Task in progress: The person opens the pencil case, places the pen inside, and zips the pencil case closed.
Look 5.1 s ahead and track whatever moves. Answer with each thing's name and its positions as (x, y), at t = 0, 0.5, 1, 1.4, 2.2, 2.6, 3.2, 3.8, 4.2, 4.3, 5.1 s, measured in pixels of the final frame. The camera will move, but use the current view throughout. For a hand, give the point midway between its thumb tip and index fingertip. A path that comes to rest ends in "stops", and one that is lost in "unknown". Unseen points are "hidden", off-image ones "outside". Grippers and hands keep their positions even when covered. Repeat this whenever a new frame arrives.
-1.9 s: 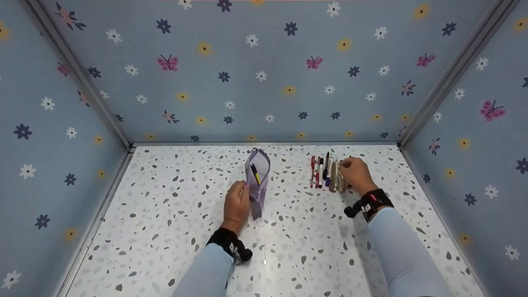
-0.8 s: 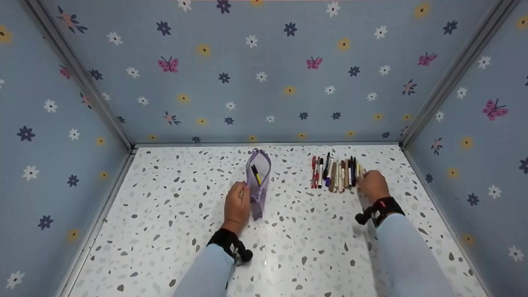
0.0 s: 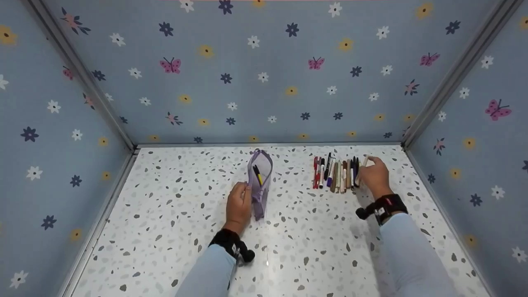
cream pen: (362, 169) (318, 158) (275, 160) (263, 174) hidden hidden hidden hidden hidden hidden hidden
pale yellow pen: (360, 173) (360, 173) (360, 173) (360, 173) (360, 173) (360, 173) (360, 173) (360, 172) (361, 172) (356, 170) (291, 154)
right hand: (358, 159) (313, 149) (269, 151) (254, 165) (308, 157) (340, 160) (352, 168) (353, 171) (357, 160) (352, 157) (282, 150)

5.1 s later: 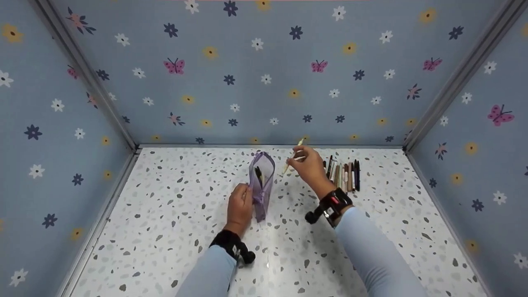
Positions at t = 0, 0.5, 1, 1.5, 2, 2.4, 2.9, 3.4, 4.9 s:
pale yellow pen: (293, 156) (269, 170) (264, 180) stops
black pen: (358, 176) (358, 176) (358, 176) (358, 176) (358, 176) (358, 176) (360, 173) (362, 175) (296, 159)
right hand: (284, 152) (261, 161) (264, 168) (316, 157) (352, 171) (347, 178) (352, 177) (355, 177) (289, 156)

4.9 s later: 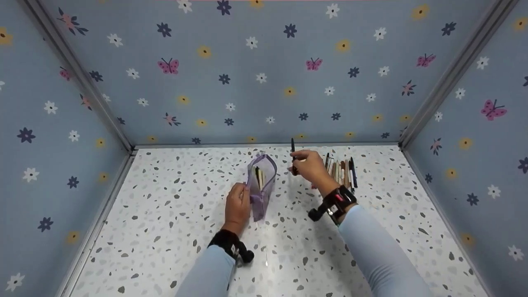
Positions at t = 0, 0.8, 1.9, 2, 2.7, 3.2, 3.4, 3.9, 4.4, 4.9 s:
black pen: (293, 157) (264, 173) (265, 179) (265, 179) (265, 179) (265, 179) (265, 179) (265, 179) (265, 179) hidden
dark blue pen: (354, 172) (354, 172) hidden hidden (355, 170) (357, 172) (356, 172) (346, 160) (297, 157) (268, 166)
right hand: (285, 155) (254, 175) (324, 161) (333, 163) (349, 171) (347, 173) (348, 172) (334, 157) (286, 158) (257, 171)

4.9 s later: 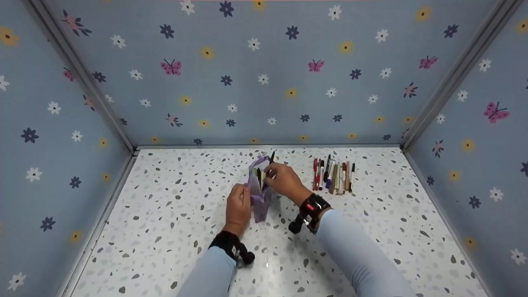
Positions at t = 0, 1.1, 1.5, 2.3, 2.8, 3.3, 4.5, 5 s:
white marker with black cap: (351, 177) (351, 177) (352, 175) (352, 174) (353, 174) (356, 175) (276, 168) (259, 182)
right hand: (259, 172) (318, 160) (341, 166) (345, 174) (344, 174) (347, 170) (269, 161) (254, 174)

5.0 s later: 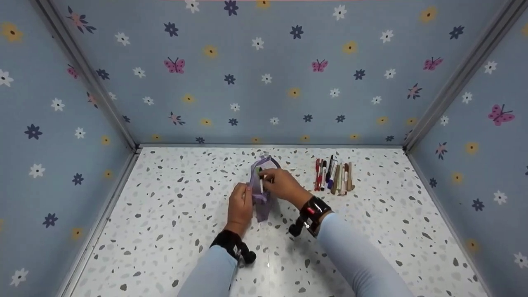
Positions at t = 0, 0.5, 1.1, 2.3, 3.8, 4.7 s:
tan brown pen: (350, 177) (350, 177) hidden (352, 179) (272, 175) hidden
right hand: (256, 174) (294, 163) (340, 168) (344, 182) (265, 167) (319, 162)

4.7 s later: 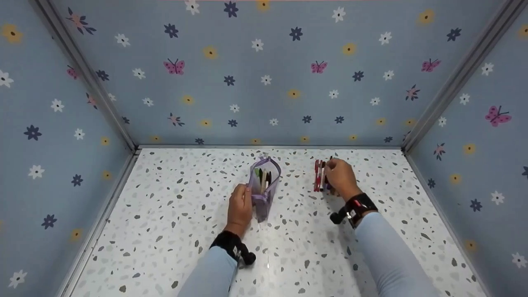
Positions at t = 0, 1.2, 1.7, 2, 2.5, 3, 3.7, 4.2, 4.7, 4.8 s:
white marker with brown cap: hidden (346, 180) (346, 180) (348, 178) (328, 162) (278, 167) (270, 181) hidden hidden hidden
right hand: (318, 163) (339, 175) (339, 173) (342, 172) (319, 156) (270, 162) (265, 176) (275, 168) (321, 163) (330, 165)

